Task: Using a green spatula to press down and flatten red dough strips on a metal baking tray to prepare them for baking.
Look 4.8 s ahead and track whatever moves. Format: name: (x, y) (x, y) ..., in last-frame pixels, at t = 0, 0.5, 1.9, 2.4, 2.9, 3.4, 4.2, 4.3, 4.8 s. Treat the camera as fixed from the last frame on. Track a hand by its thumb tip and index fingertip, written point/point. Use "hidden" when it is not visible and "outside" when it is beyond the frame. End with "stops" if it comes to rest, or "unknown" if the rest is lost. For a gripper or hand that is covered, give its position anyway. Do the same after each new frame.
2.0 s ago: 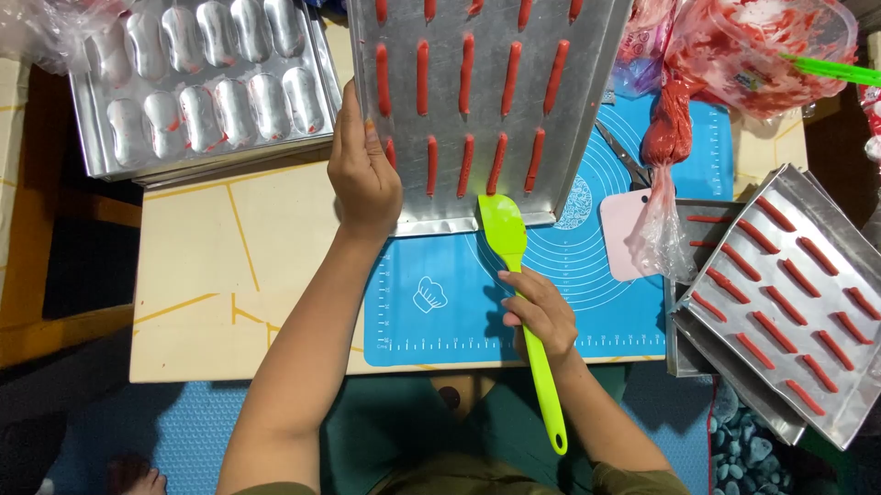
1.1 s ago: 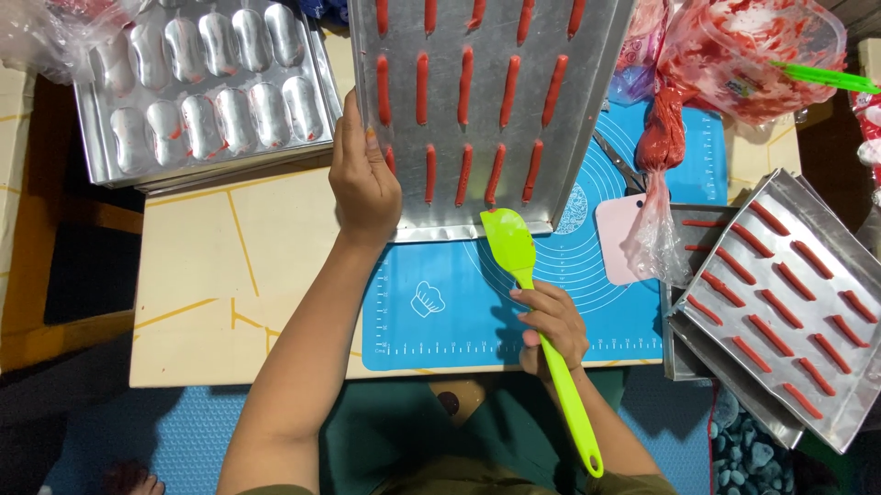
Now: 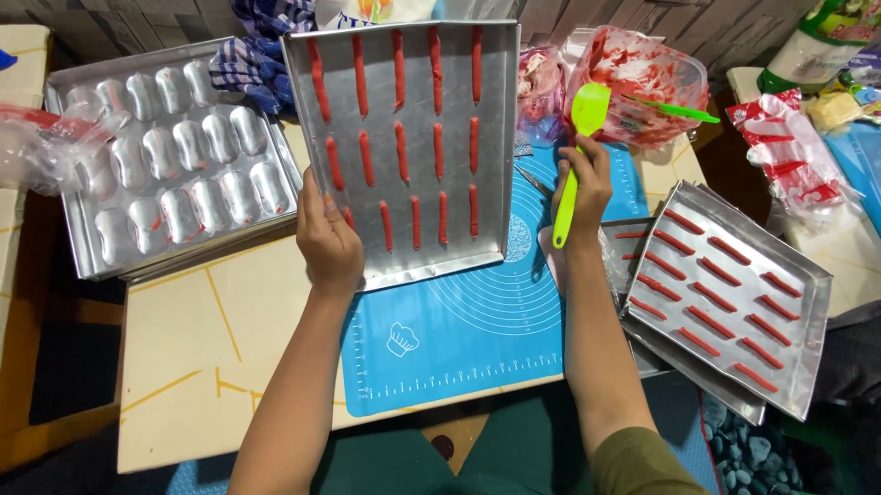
large lime green spatula: (575, 165) (617, 212) (462, 349) (468, 340) (482, 333) (558, 300) (541, 307) stops
right hand: (565, 156)/(560, 153) (606, 188)/(610, 194) (430, 345)/(433, 330) (436, 338)/(437, 319) (449, 336)/(448, 311) (525, 287)/(516, 274) (506, 300)/(498, 281) (501, 300)/(493, 282) (499, 296)/(494, 280)

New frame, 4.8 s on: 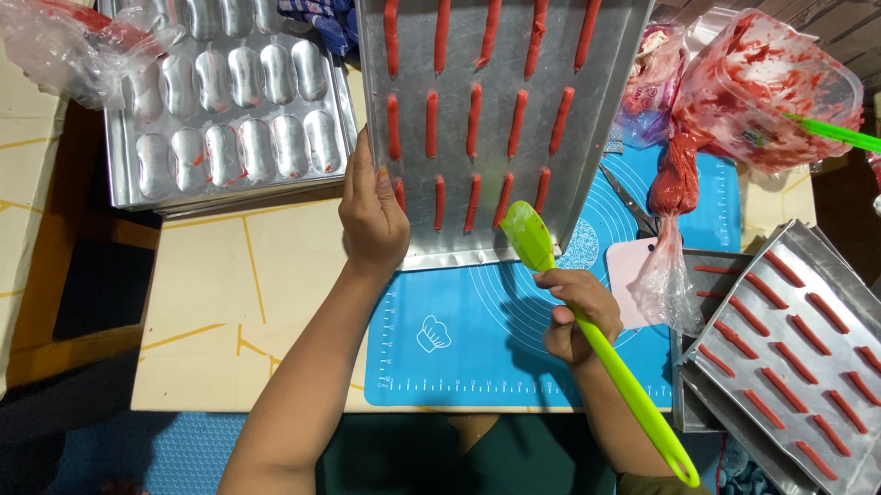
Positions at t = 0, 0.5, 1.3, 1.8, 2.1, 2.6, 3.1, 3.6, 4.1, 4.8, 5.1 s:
large lime green spatula: (596, 337) (514, 369) (488, 363) (489, 358) (485, 371) (477, 364) (483, 371) (548, 352) (829, 235) (788, 219) (788, 214)
right hand: (556, 319)/(551, 296) (475, 367)/(477, 342) (447, 350)/(449, 329) (447, 344)/(449, 322) (446, 363)/(447, 340) (439, 351)/(441, 331) (443, 365)/(445, 345) (522, 358)/(521, 330) (857, 211)/(835, 184) (794, 196)/(784, 189) (798, 192)/(782, 183)

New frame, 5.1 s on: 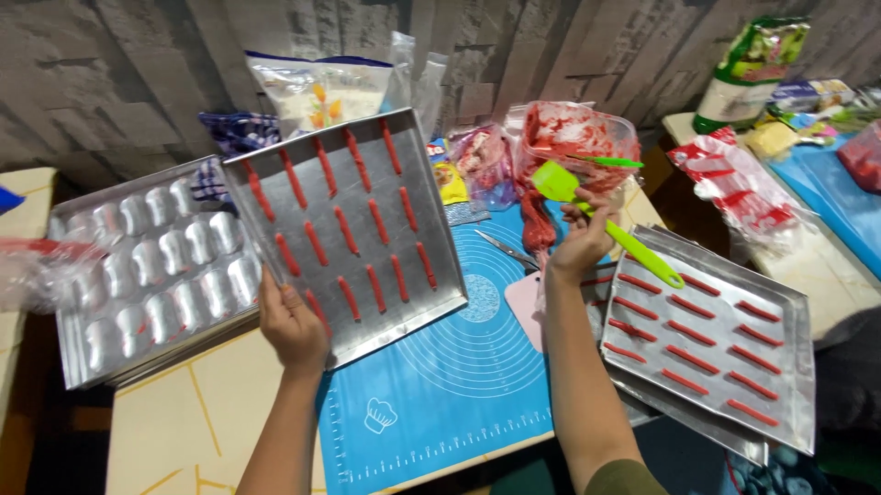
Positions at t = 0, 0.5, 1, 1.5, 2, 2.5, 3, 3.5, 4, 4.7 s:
metal baking tray with red dough strips: (348, 231) (363, 240) (368, 238) (371, 238) (370, 236) (369, 237) (369, 237) (372, 236) (364, 238) (365, 238)
large lime green spatula: (608, 226) (511, 299) (522, 331) (521, 329) (523, 331) (522, 332) (529, 334) (571, 310) (619, 232) (617, 245)
right hand: (605, 209)/(594, 206) (489, 305)/(491, 272) (489, 333)/(484, 312) (488, 325)/(482, 304) (487, 326)/(483, 305) (487, 329)/(482, 307) (496, 329)/(487, 306) (558, 296)/(547, 279) (628, 220)/(607, 208) (618, 229)/(601, 226)

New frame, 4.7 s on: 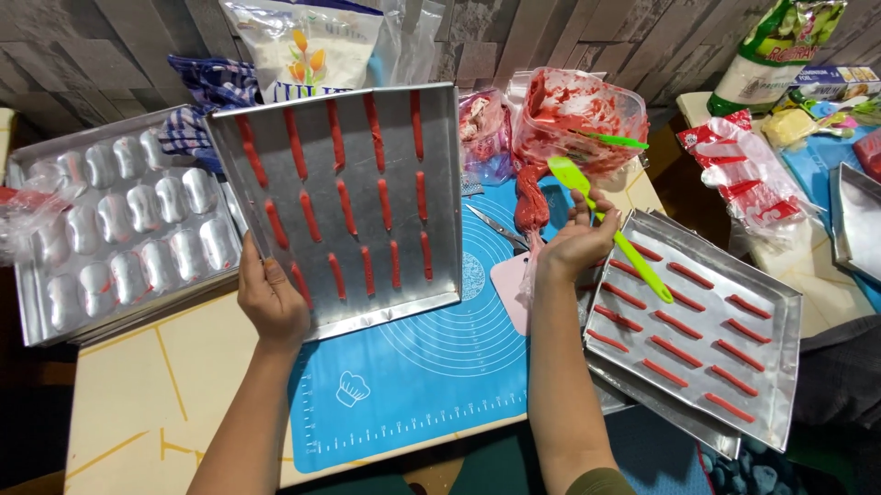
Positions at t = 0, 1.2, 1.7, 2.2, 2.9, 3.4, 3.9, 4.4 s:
metal baking tray with red dough strips: (346, 208) (360, 220) (399, 233) (406, 231) stops
large lime green spatula: (613, 231) (483, 329) (462, 339) (447, 328) (441, 326) (437, 325) (439, 326) (450, 325)
left hand: (262, 265)/(254, 231) (272, 269)/(263, 232) (309, 284)/(296, 249) (312, 284)/(301, 250) (303, 285)/(302, 250) (302, 285)/(302, 249) (303, 284)/(301, 249) (317, 284)/(302, 251)
right hand: (616, 213)/(598, 209) (449, 320)/(452, 290) (431, 331)/(444, 324) (421, 327)/(427, 320) (414, 313)/(414, 314) (411, 308)/(409, 313) (416, 312)/(412, 314) (425, 312)/(430, 308)

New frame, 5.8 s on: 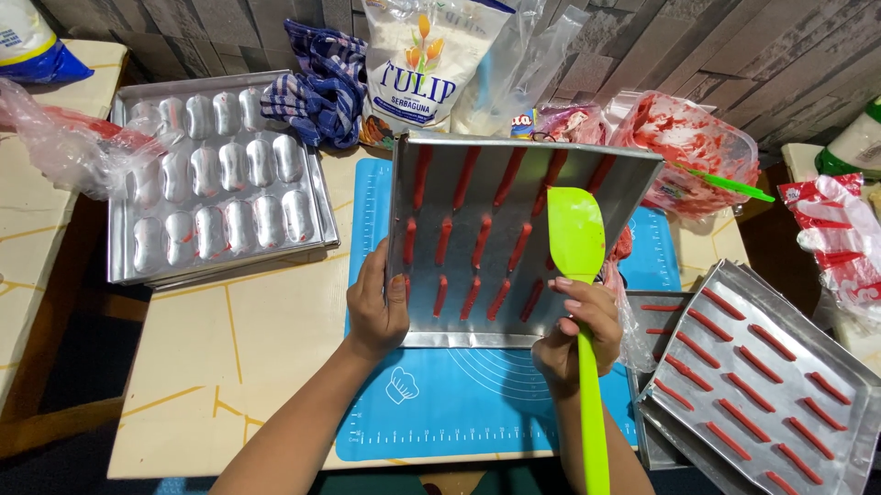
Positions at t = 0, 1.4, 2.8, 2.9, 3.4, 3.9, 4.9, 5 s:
metal baking tray with red dough strips: (498, 239) (487, 239) (495, 239) (495, 240) (514, 251) (514, 256) stops
large lime green spatula: (585, 344) (706, 277) (613, 337) (595, 372) (541, 388) (528, 392) (523, 390) (522, 387)
left hand: (391, 278)/(394, 241) (391, 269)/(390, 230) (394, 272)/(395, 233) (397, 272)/(397, 235) (400, 285)/(404, 247) (398, 295)/(403, 257) stops
right hand: (565, 328)/(569, 308) (712, 255)/(717, 236) (595, 317)/(616, 314) (569, 358)/(582, 349) (511, 402)/(515, 362) (491, 379)/(495, 350) stops

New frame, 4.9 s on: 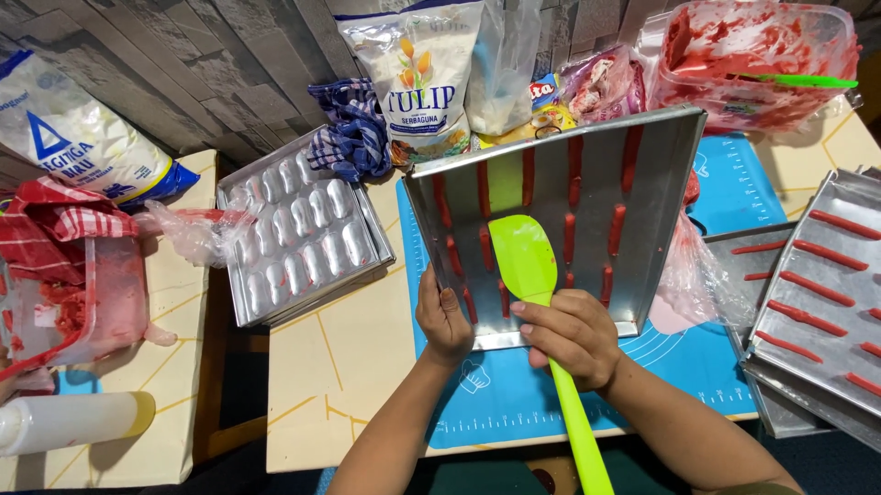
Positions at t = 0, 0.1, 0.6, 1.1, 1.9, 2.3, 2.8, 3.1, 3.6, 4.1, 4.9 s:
metal baking tray with red dough strips: (542, 237) (542, 238) (540, 238) (514, 227) (513, 227) (512, 226) (512, 227) (519, 226) stops
large lime green spatula: (557, 363) (556, 360) (573, 364) (726, 214) (677, 200) (783, 310) (579, 385) (545, 390) (538, 385) (541, 385) (546, 383)
left hand: (438, 293)/(440, 258) (438, 295)/(437, 260) (436, 291)/(437, 254) (426, 282)/(424, 246) (426, 281)/(424, 244) (433, 279)/(424, 246) (424, 283)/(424, 247) (428, 285)/(425, 251) stops
right hand: (523, 364)/(521, 334) (518, 360)/(516, 330) (542, 379)/(536, 339) (727, 169)/(701, 162) (666, 172)/(648, 164) (747, 274)/(760, 260) (536, 391)/(543, 364) (503, 385)/(504, 361) (497, 378)/(497, 354) (499, 378)/(500, 354) (505, 380)/(504, 353)

